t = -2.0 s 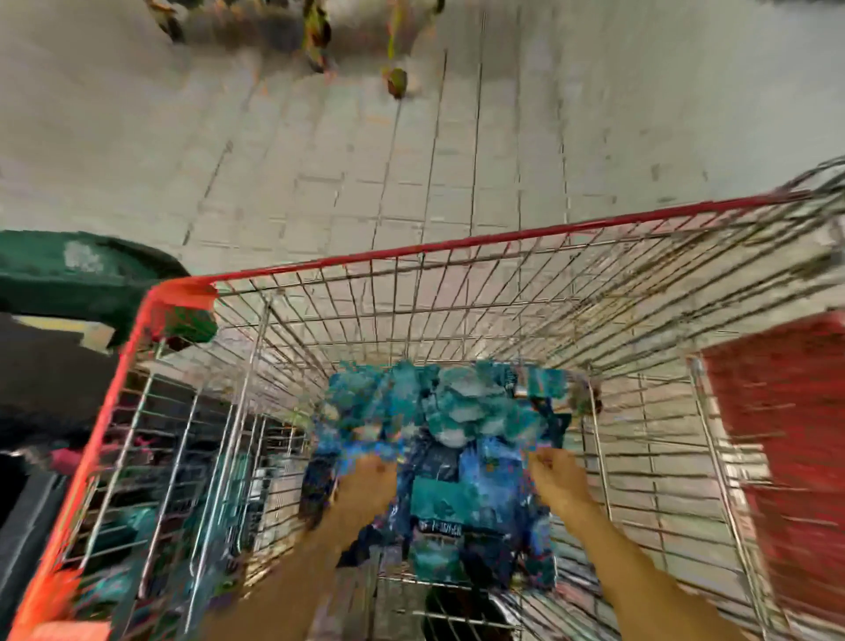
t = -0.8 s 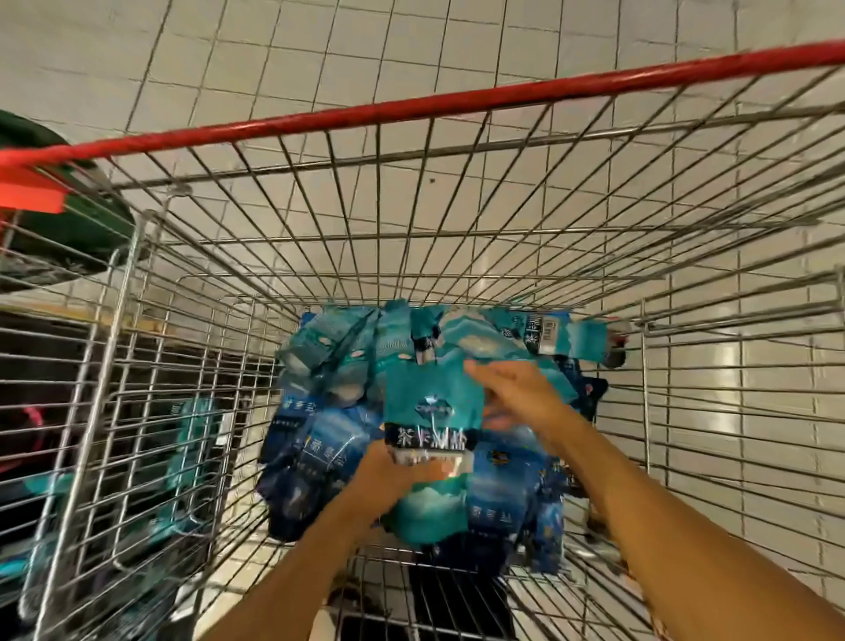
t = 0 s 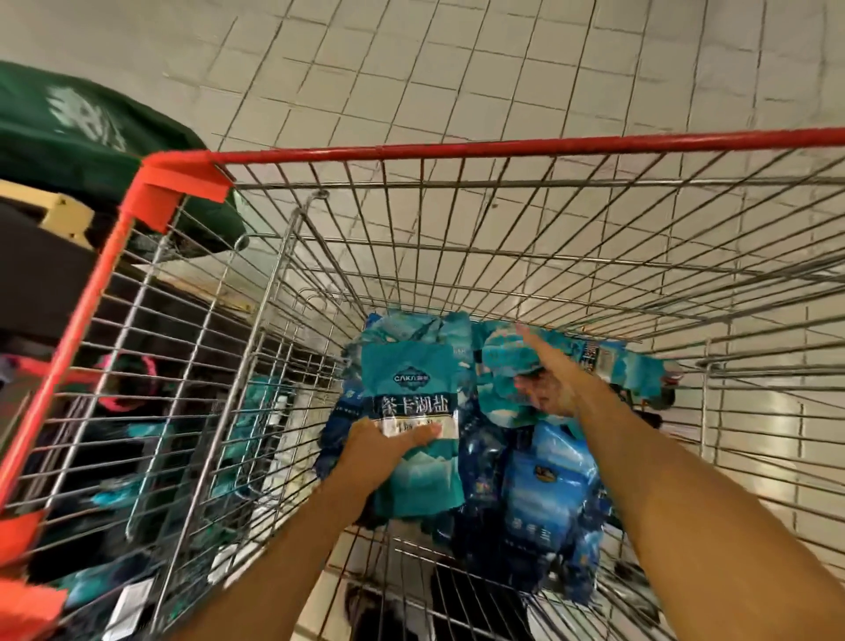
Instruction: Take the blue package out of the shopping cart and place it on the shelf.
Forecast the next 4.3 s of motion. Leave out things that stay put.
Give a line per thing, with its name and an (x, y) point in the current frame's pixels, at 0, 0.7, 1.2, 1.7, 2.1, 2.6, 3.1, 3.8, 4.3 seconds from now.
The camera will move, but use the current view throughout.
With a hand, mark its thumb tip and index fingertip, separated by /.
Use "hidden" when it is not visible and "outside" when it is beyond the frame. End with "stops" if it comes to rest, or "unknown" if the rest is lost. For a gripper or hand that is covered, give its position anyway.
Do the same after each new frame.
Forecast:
teal salt pouch with black band: (512, 373) (530, 405) hidden hidden hidden hidden hidden hidden hidden
left hand: (440, 428)/(404, 427) (446, 451)/(443, 442) unknown
right hand: (512, 337)/(515, 365) (526, 472)/(554, 408) unknown

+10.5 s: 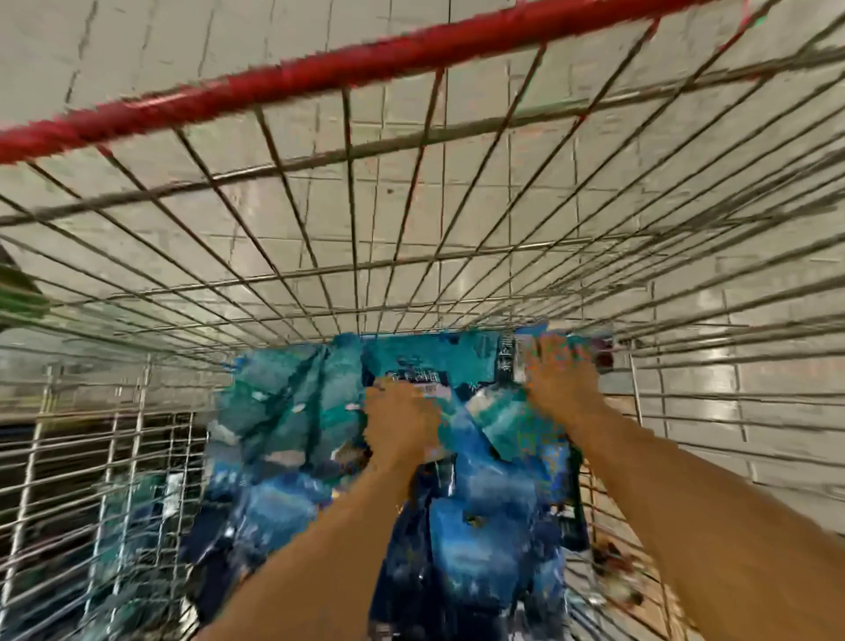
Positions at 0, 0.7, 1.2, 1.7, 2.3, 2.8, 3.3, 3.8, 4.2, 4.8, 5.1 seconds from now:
teal salt pouch with black band: (412, 381) (399, 413) hidden hidden hidden hidden hidden hidden hidden hidden hidden
teal salt pouch with black band: (522, 358) (491, 392) hidden hidden hidden hidden hidden hidden hidden hidden hidden
teal salt pouch with black band: hidden hidden hidden hidden hidden hidden hidden hidden hidden (499, 419) (489, 389)
left hand: (424, 394)/(386, 390) (412, 419)/(374, 401) unknown
right hand: (534, 374)/(536, 339) (466, 443)/(470, 414) unknown

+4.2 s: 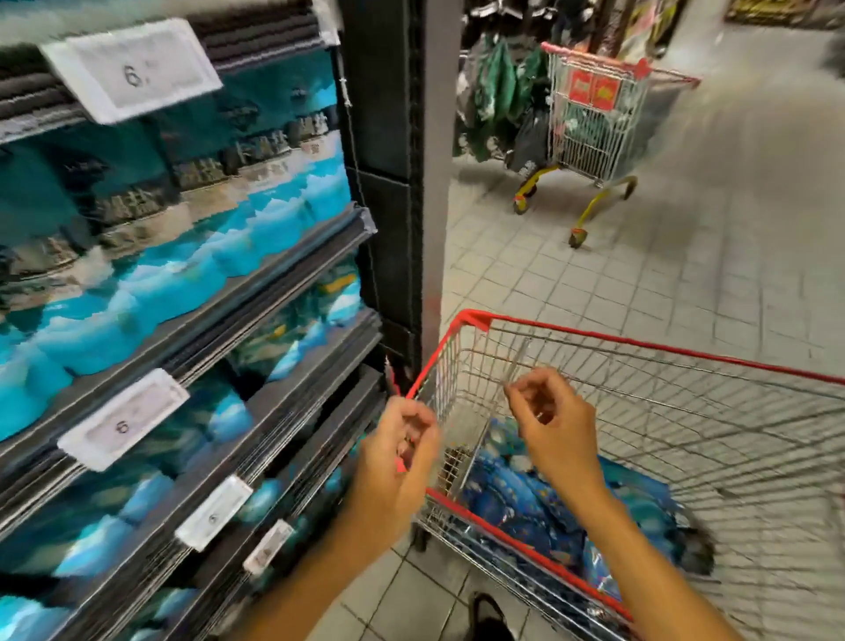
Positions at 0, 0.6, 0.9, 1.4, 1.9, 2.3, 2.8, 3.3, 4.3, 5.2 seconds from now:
pale turquoise salt pouch: hidden (552, 450) (552, 450) (568, 461) (575, 433) (446, 391) outside hidden outside hidden
teal salt pouch with black band: hidden (654, 479) (635, 491) (632, 490) (626, 476) (542, 399) (198, 383) outside outside hidden
left hand: (437, 427)/(437, 427) (573, 453)/(572, 462) (568, 459)/(562, 466) (576, 467)/(562, 467) (582, 441)/(577, 435) (441, 366)/(439, 365) outside unknown
right hand: (505, 388)/(513, 393) (651, 505)/(657, 513) (636, 497)/(655, 505) (629, 504)/(634, 501) (629, 463)/(639, 463) (545, 409)/(536, 385) (176, 413)/(174, 339) outside outside unknown

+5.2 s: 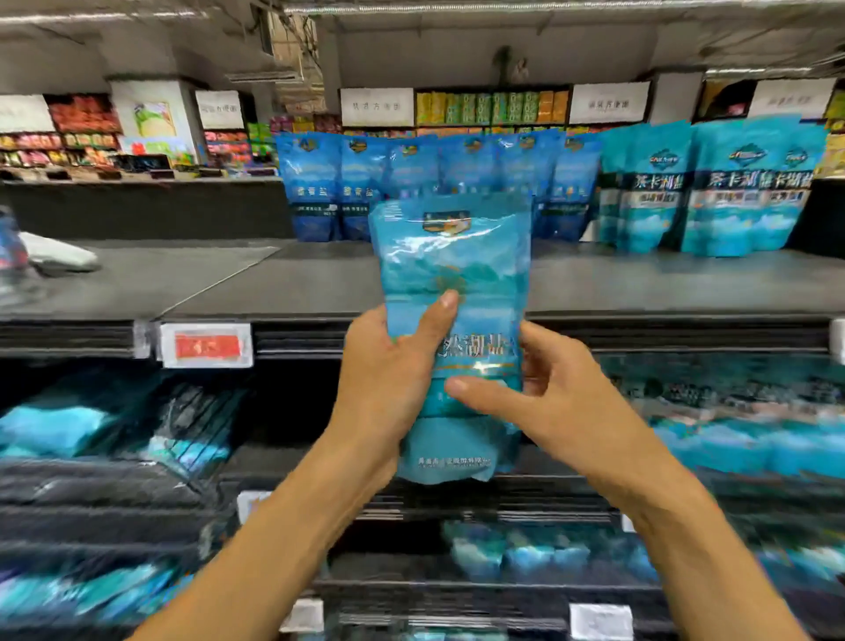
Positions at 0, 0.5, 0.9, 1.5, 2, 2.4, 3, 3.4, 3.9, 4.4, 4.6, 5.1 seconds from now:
pale turquoise salt pouch: (454, 337) (276, 497) (266, 409) (258, 412) stops
left hand: (449, 300)/(465, 309) (265, 461)/(271, 466) (160, 478)/(180, 483) (159, 492)/(182, 494) (169, 498)/(193, 502) (292, 487)/(309, 499) outside outside outside outside outside outside
right hand: (454, 396)/(448, 345) (270, 528)/(272, 491) (254, 415)/(269, 409) (243, 431)/(258, 418) (244, 435)/(260, 416) (352, 459)/(369, 428) outside outside outside outside outside outside

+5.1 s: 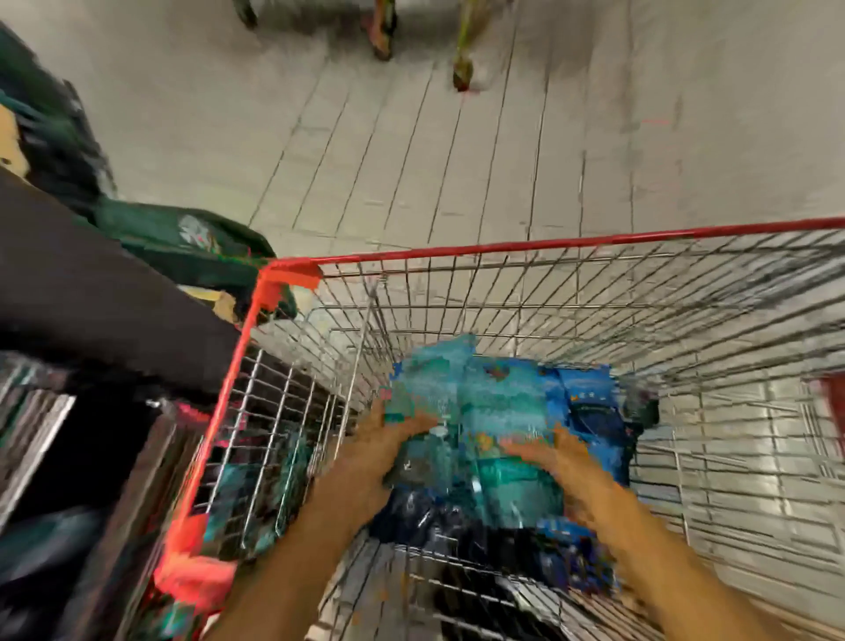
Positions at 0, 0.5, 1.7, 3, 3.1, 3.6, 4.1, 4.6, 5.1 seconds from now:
pale turquoise salt pouch: (430, 412) outside hidden hidden hidden hidden hidden hidden hidden
pale turquoise salt pouch: (510, 440) outside hidden hidden hidden hidden hidden hidden hidden
right hand: (499, 446)/(514, 429) outside unknown

